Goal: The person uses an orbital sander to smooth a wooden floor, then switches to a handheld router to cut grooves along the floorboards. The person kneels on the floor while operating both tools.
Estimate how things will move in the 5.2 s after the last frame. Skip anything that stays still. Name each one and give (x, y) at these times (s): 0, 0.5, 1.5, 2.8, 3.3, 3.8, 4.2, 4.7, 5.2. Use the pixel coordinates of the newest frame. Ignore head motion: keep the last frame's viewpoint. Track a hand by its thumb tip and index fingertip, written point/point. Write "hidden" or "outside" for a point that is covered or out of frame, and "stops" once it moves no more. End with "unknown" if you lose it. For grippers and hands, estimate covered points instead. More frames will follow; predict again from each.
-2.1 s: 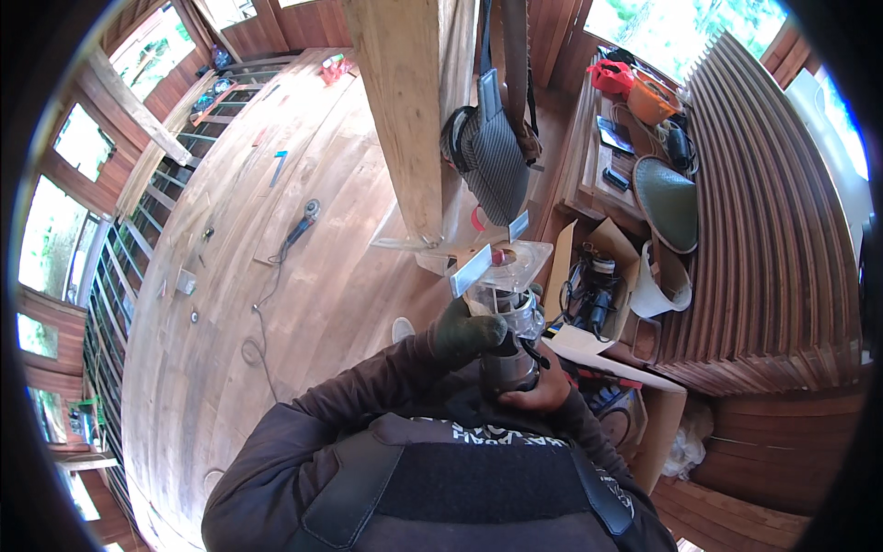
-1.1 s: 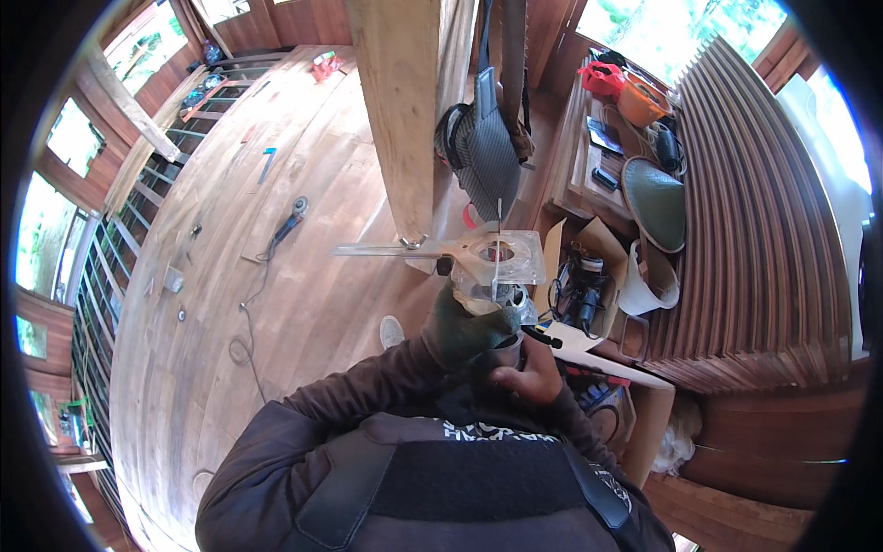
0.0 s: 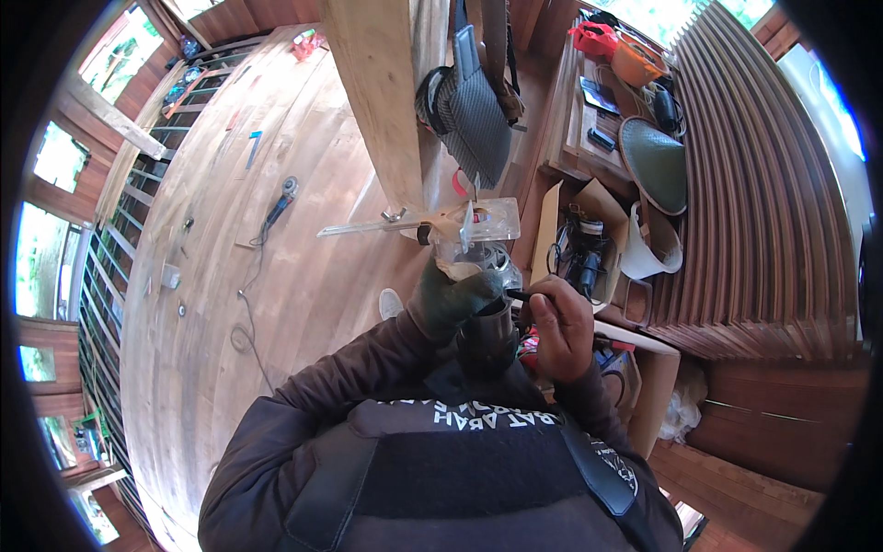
blue and silver handheld router with edge guide: (486, 315) (488, 314) (489, 299) (494, 315) (485, 297) stops
left hand: (494, 276)/(497, 257) (490, 287)/(496, 249) (503, 286)/(502, 239) (505, 289)/(505, 251) (501, 268)/(503, 250) (492, 260)/(492, 237) (486, 259)/(493, 238) stops
right hand: (535, 297)/(528, 303) (544, 286)/(530, 285) (562, 273)/(530, 273) (570, 280)/(525, 290) (561, 267)/(522, 274) (497, 313)/(506, 276) (478, 325)/(487, 284) stops

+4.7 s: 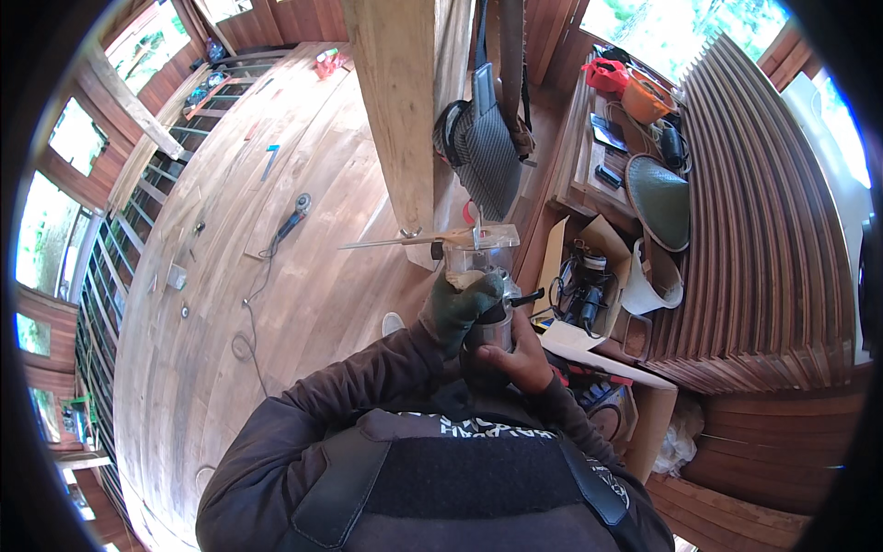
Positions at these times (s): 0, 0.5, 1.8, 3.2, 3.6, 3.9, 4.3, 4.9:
blue and silver handheld router with edge guide: (487, 317) (488, 319) (490, 321) (492, 336) (492, 334) (493, 339) (484, 327) (398, 310)
left hand: (491, 288)/(501, 267) (491, 282)/(498, 269) (493, 289)/(499, 270) (500, 305)/(510, 280) (497, 308)/(516, 282) (492, 317)/(511, 275) (467, 323)/(496, 270) (361, 279)/(388, 267)
right hand: (479, 350)/(491, 312) (480, 353)/(494, 309) (478, 358)/(492, 301) (536, 298)/(509, 280) (522, 303)/(492, 270) (527, 316)/(492, 269) (479, 376)/(477, 309) (438, 365)/(451, 295)

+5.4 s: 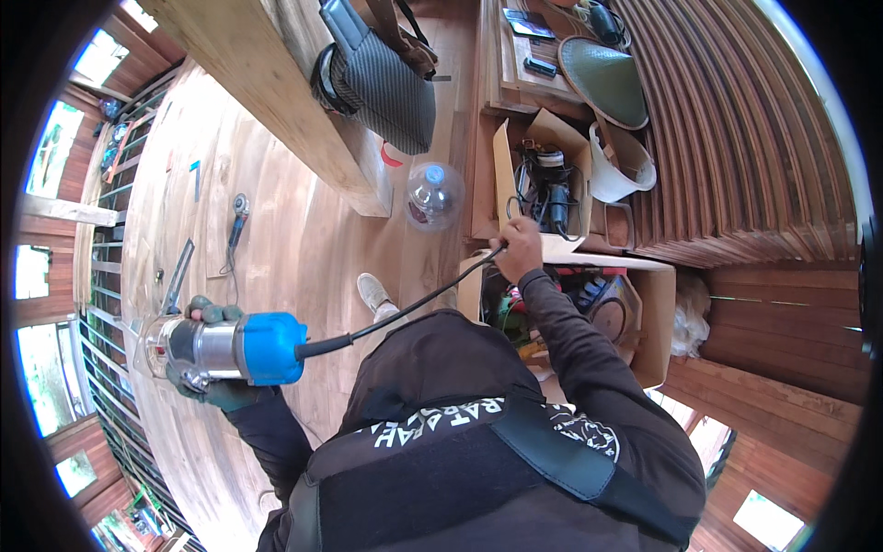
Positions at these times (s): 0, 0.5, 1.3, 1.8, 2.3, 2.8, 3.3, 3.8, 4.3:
blue and silver handheld router with edge guide: (221, 348) (243, 386) (273, 387) (185, 375) (159, 249) (152, 215) (166, 169) (163, 150) (178, 161)
left hand: (184, 376)/(193, 316) (190, 417)/(203, 369) (230, 402)/(235, 370) (162, 378)/(168, 345) (137, 260)/(147, 239) (143, 218)/(153, 199) (158, 177)/(174, 166) (166, 193)/(171, 189) (163, 283)/(168, 289)
right hand: (496, 243)/(502, 233) (530, 203)/(534, 194) (375, 313)/(351, 283) (252, 361)/(225, 331) (188, 261)/(175, 229) (156, 217)/(142, 205) (163, 174)/(159, 162) (161, 167)/(161, 146) (174, 163)/(182, 159)

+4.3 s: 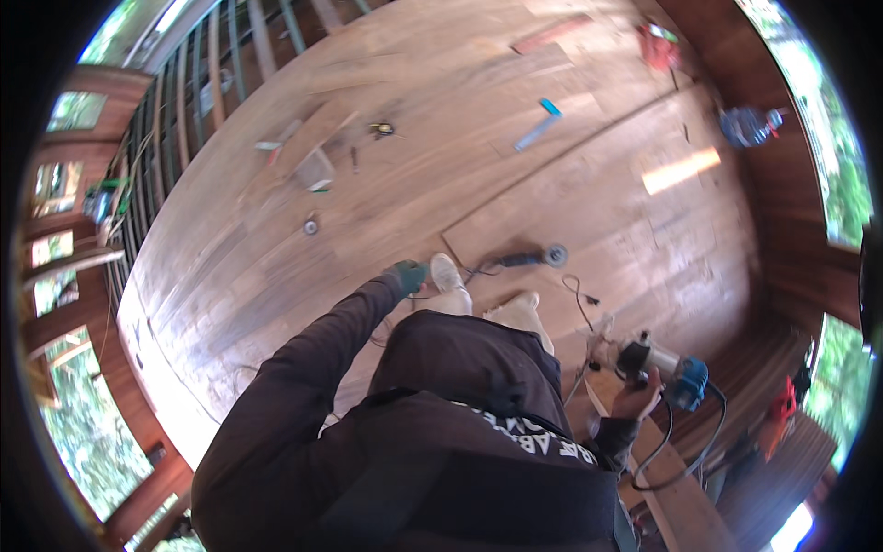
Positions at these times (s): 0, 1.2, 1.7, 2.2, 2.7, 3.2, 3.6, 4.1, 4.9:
blue and silver handheld router with edge guide: (654, 366) (592, 234) (615, 177) (645, 131) (665, 96) (654, 97) (649, 95) (653, 88) (664, 90)
left hand: (426, 267)/(424, 280) (334, 164)/(333, 174) (536, 110)/(544, 110) (601, 74)/(610, 72) (627, 66)/(662, 39) (632, 70)/(655, 50) (632, 70)/(644, 56) (639, 67)/(642, 54) (618, 59)/(637, 50)
right hand: (653, 368)/(654, 358) (615, 227)/(603, 220) (642, 179)/(628, 169) (677, 148)/(658, 126) (690, 137)/(672, 105) (674, 134)/(657, 108) (669, 129)/(651, 105) (674, 122)/(653, 98) (685, 121)/(666, 102)

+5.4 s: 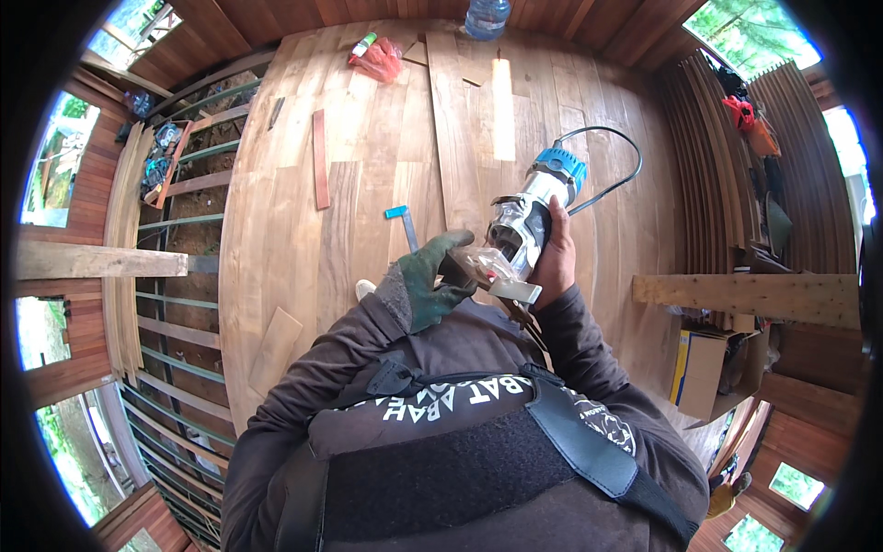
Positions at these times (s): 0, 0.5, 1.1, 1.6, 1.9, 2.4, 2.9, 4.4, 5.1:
blue and silver handheld router with edge guide: (534, 207) (520, 222) (506, 236) (498, 237) (497, 238) (500, 235) (513, 221) (503, 188) (490, 187)
left hand: (469, 290)/(462, 233) (466, 296)/(461, 231) (456, 297)/(448, 235) (450, 294)/(440, 234) (449, 293)/(441, 234) (451, 292)/(441, 235) (446, 293)/(443, 234) (448, 272)/(458, 259) (447, 287)/(457, 263)
right hand: (554, 198)/(518, 200) (544, 205)/(506, 211) (531, 212)/(498, 216) (530, 212)/(494, 214) (529, 213)/(488, 217) (533, 210)/(496, 213) (536, 204)/(507, 206) (484, 194)/(495, 181) (469, 195)/(486, 189)

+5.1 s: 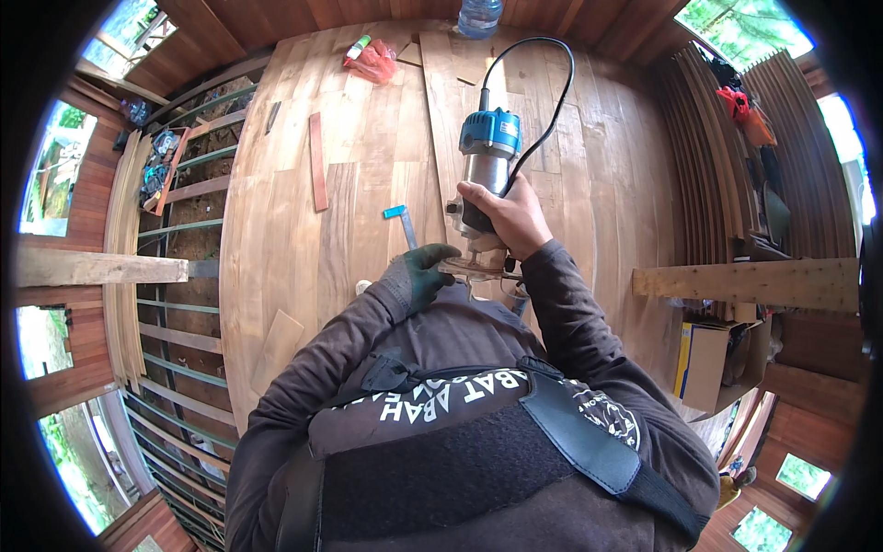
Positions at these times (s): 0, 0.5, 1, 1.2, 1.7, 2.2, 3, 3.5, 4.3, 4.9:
blue and silver handheld router with edge guide: (484, 177) (497, 186) (567, 186) (581, 172) (546, 161) (505, 191) (499, 199) stops
left hand: (445, 279)/(455, 255) (447, 266)/(455, 256) (422, 261)/(429, 266) (385, 299)/(382, 300) (364, 287)/(362, 290) (446, 264)/(449, 249) (442, 267)/(444, 253) (444, 269)/(442, 258) stops
right hand: (463, 182)/(480, 178) (478, 194)/(491, 184) (550, 190)/(568, 171) (570, 180)/(586, 154) (535, 169)/(546, 159) (502, 197)/(504, 189) (496, 208)/(499, 194) (491, 206)/(495, 202) stops

